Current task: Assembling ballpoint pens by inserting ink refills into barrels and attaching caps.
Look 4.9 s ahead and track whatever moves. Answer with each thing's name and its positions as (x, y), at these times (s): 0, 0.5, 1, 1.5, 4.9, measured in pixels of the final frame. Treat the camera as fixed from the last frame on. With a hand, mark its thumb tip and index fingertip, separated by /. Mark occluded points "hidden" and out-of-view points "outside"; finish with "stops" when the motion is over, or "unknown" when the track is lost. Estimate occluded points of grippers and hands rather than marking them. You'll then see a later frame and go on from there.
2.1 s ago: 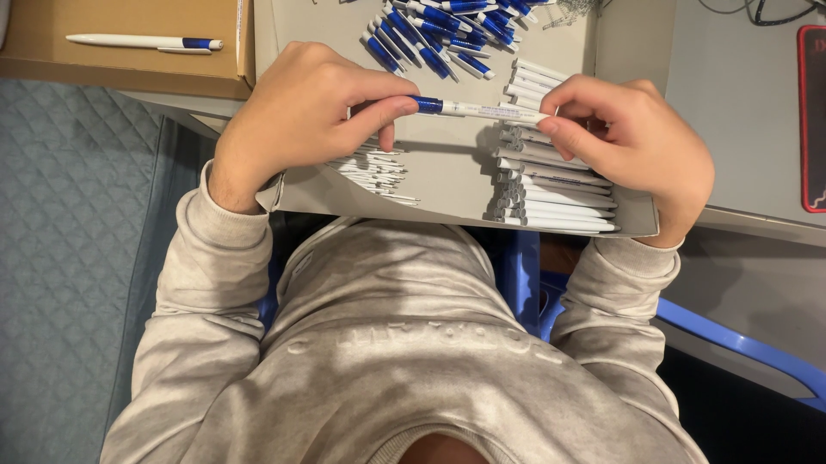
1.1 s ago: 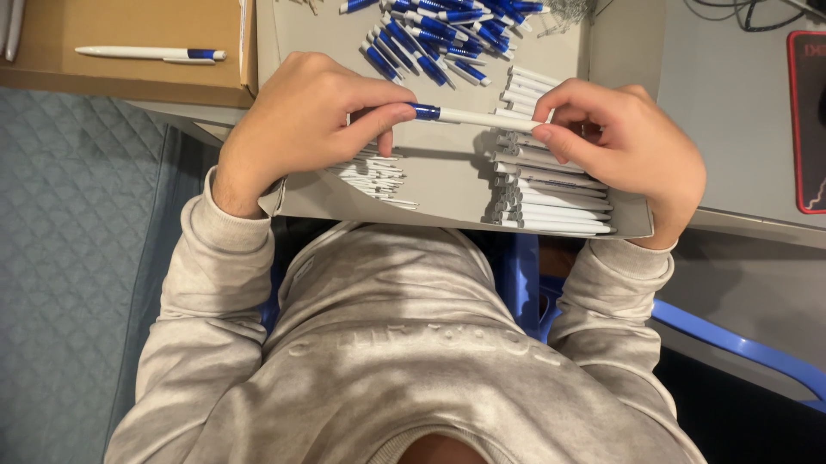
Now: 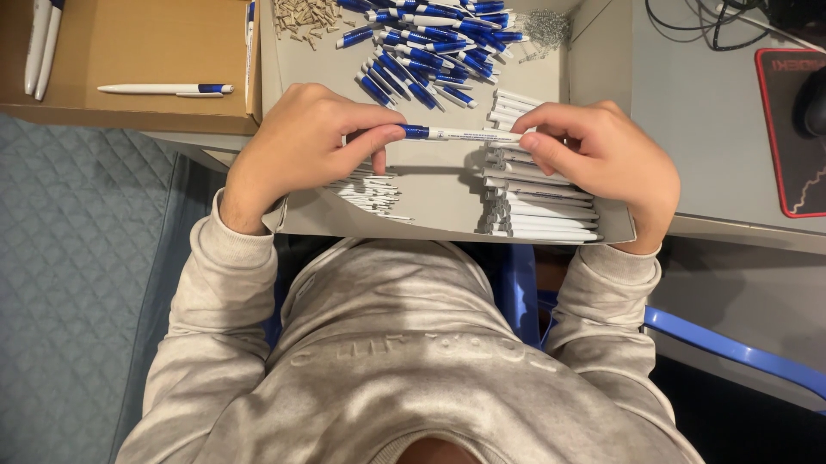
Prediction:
white pen barrel with printed text: (480, 134) (481, 135) (481, 136) (481, 136) (498, 111)
left hand: (400, 128)/(382, 164) (398, 127)/(380, 162) (399, 127)/(384, 161) (398, 126)/(379, 164) (417, 125)/(460, 69)
right hand: (527, 139)/(519, 144) (521, 146)/(527, 141) (525, 141)/(519, 146) (524, 141)/(518, 155) (543, 127)/(541, 148)

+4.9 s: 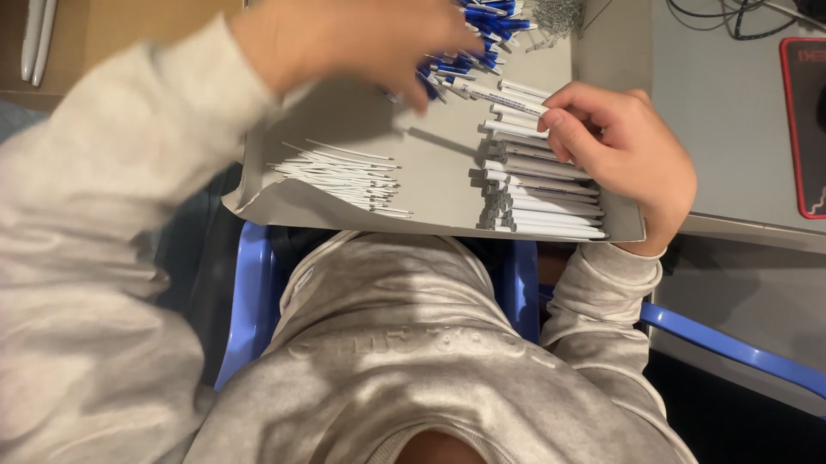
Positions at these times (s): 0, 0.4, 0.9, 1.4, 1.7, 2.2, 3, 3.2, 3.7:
white pen barrel with printed text: (506, 99) (532, 138) (523, 137) (524, 133) (528, 129) (530, 125) (535, 139) (541, 135) (557, 127)
thin white ink refill: (449, 86) (449, 102) (449, 120) (448, 136) (427, 133) hidden hidden hidden hidden
left hand: (421, 113)/(467, 55) (463, 124)/(458, 128) (421, 132)/(433, 133) (376, 126)/(373, 138) (351, 123)/(353, 136) (300, 157)/(299, 152) (486, 155)/(480, 154) (485, 141)/(477, 148) (486, 121)/(489, 128)
right hand: (553, 116)/(550, 138) (528, 147)/(526, 138) (540, 130)/(526, 139) (544, 130)/(530, 135) (545, 128)/(533, 133) (546, 126)/(536, 132) (532, 141)/(528, 136) (538, 136)/(534, 131) (548, 132)/(547, 121)

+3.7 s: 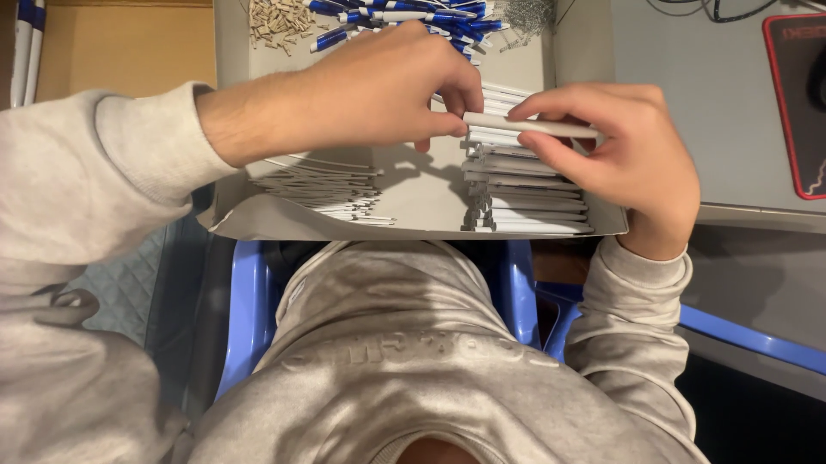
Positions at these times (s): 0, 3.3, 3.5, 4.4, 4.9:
white pen barrel with printed text: (529, 125) (530, 204) hidden hidden hidden
white pen barrel with printed text: (125, 101) (125, 101) (125, 101) (306, 109) (396, 113)
blue pen cap with white clip: (186, 97) (186, 97) (186, 97) (287, 90) (341, 86)
right hand: (521, 130)/(519, 119) (547, 218)/(536, 201) (547, 203)/(533, 196) (551, 157)/(538, 168) (501, 131)/(497, 147)

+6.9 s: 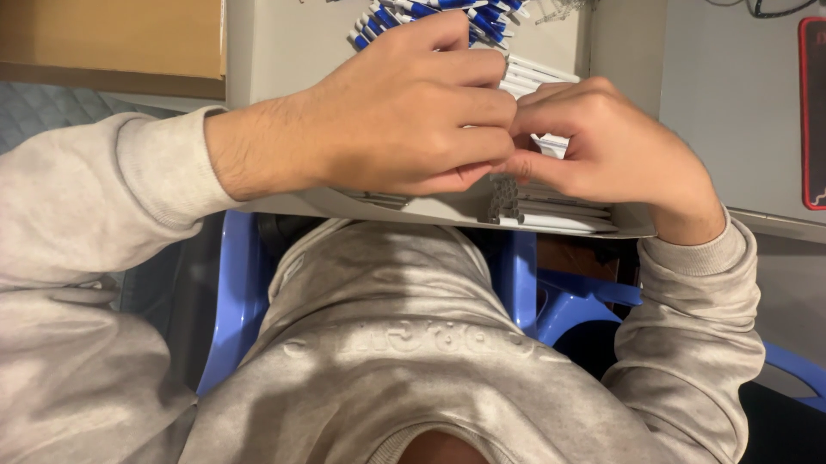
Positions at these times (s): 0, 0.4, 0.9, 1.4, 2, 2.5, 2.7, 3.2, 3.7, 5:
white pen barrel with printed text: hidden hidden hidden (459, 157) (461, 153) (467, 136) (471, 134) (486, 143) (496, 135) (432, 152)
blue pen cap with white clip: hidden hidden hidden (377, 161) (385, 162) (399, 138) (402, 131) (411, 138) (412, 142) (393, 125)
left hand: (512, 149)/(474, 143) (513, 162)/(505, 160) (515, 161)/(481, 154) (433, 179)/(403, 143) (403, 168)/(357, 157) (405, 136)/(335, 149) (402, 129)/(340, 147) (409, 134)/(344, 154) (424, 147)/(383, 151) (378, 125)/(379, 111)
right hand: (497, 163)/(510, 164) (499, 163)/(511, 173) (496, 170)/(507, 171) (502, 167)/(490, 152) (505, 156)/(497, 147) (510, 143)/(509, 136) (516, 139)/(517, 136) (544, 143)/(523, 139) (537, 131)/(528, 125) (550, 130)/(540, 131)

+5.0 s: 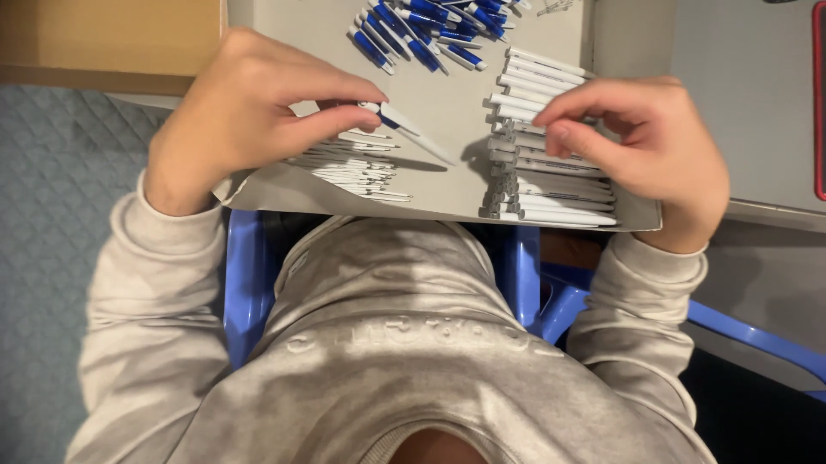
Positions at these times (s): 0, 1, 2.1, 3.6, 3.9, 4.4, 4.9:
white pen barrel with printed text: (427, 147) (476, 115) (484, 119) stops
blue pen cap with white clip: (390, 120) (396, 106) (402, 110) stops
left hand: (376, 120)/(377, 105) (390, 115)/(396, 104) (395, 126)/(403, 101) (392, 110)/(404, 114) stops
right hand: (553, 122)/(544, 123) (548, 121)/(546, 124) (546, 126)/(553, 142) (543, 127)/(545, 151) (539, 134)/(546, 130) (540, 134)/(543, 134) (546, 126)/(538, 147)

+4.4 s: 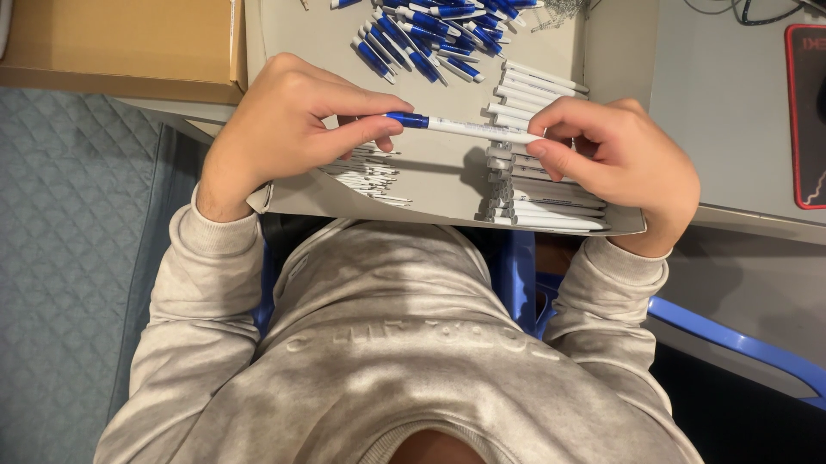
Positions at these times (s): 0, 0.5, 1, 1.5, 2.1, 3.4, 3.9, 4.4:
white pen barrel with printed text: (485, 131) (483, 133) (484, 131) (486, 132) (488, 132) (499, 116) stops
left hand: (398, 122)/(408, 123) (397, 122)/(408, 124) (395, 120)/(407, 122) (396, 122)/(407, 123) (398, 118)/(397, 137) unknown

